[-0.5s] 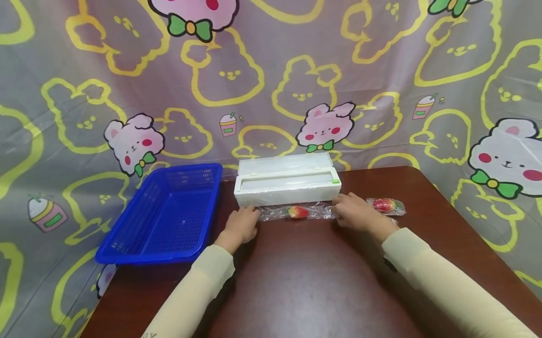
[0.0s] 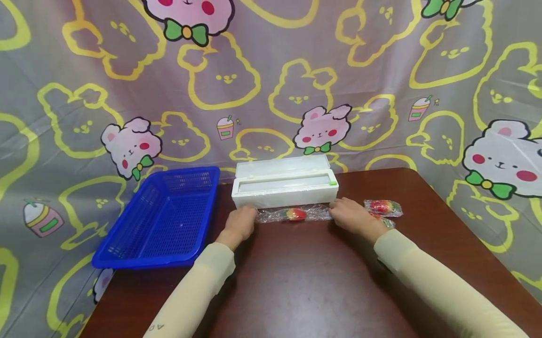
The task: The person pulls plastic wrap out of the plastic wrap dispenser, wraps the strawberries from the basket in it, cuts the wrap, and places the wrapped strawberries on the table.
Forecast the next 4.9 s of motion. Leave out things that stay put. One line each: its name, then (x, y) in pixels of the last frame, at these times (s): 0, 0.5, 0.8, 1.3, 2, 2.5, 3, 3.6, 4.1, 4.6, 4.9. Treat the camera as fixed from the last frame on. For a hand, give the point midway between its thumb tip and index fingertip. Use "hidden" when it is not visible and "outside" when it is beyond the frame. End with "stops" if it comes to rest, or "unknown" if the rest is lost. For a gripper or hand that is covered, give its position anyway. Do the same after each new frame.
strawberry in clear plastic wrap: (296, 215) (292, 218) (293, 217) (292, 215) (293, 215) (294, 218) (298, 233) (299, 239) stops
left hand: (250, 222) (247, 226) (248, 226) (249, 222) (247, 223) (247, 226) (247, 241) (250, 248) (250, 247) stops
right hand: (336, 217) (340, 224) (331, 221) (331, 216) (326, 216) (328, 220) (334, 236) (336, 239) (340, 239) (340, 236) (341, 233)

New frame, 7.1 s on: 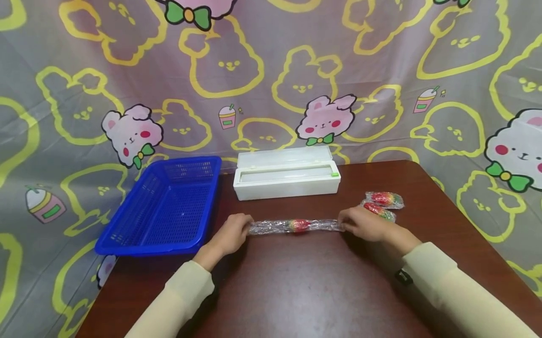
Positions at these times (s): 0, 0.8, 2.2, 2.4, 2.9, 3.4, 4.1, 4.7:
strawberry in clear plastic wrap: (297, 225) (297, 218) (295, 219) (295, 218) (295, 219) (294, 219) (290, 212) (293, 213)
left hand: (251, 225) (252, 217) (264, 221) (276, 218) (271, 221) (255, 213) (273, 206) (280, 199)
right hand: (340, 226) (335, 212) (322, 216) (318, 216) (324, 222) (319, 212) (294, 217) (293, 217)

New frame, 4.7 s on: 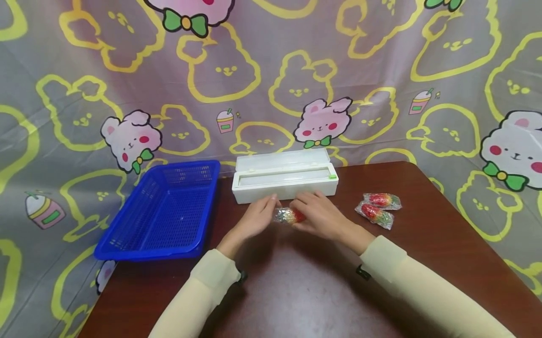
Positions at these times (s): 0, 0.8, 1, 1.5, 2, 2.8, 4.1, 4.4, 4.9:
left hand: (278, 201) (284, 203) (288, 206) (295, 222) (295, 222) (291, 219) (292, 222) (291, 220) (296, 224)
right hand: (291, 219) (290, 222) (292, 221) (295, 225) (297, 226) (298, 215) (296, 219) (299, 221) (301, 227)

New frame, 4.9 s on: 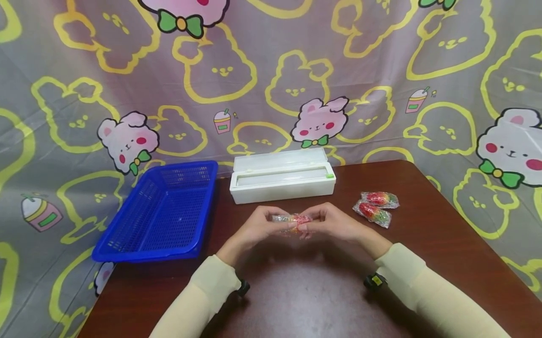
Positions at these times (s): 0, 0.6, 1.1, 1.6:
strawberry in clear plastic wrap: (294, 223) (291, 222) (320, 216) hidden
right hand: (298, 227) (296, 221) (321, 220) unknown

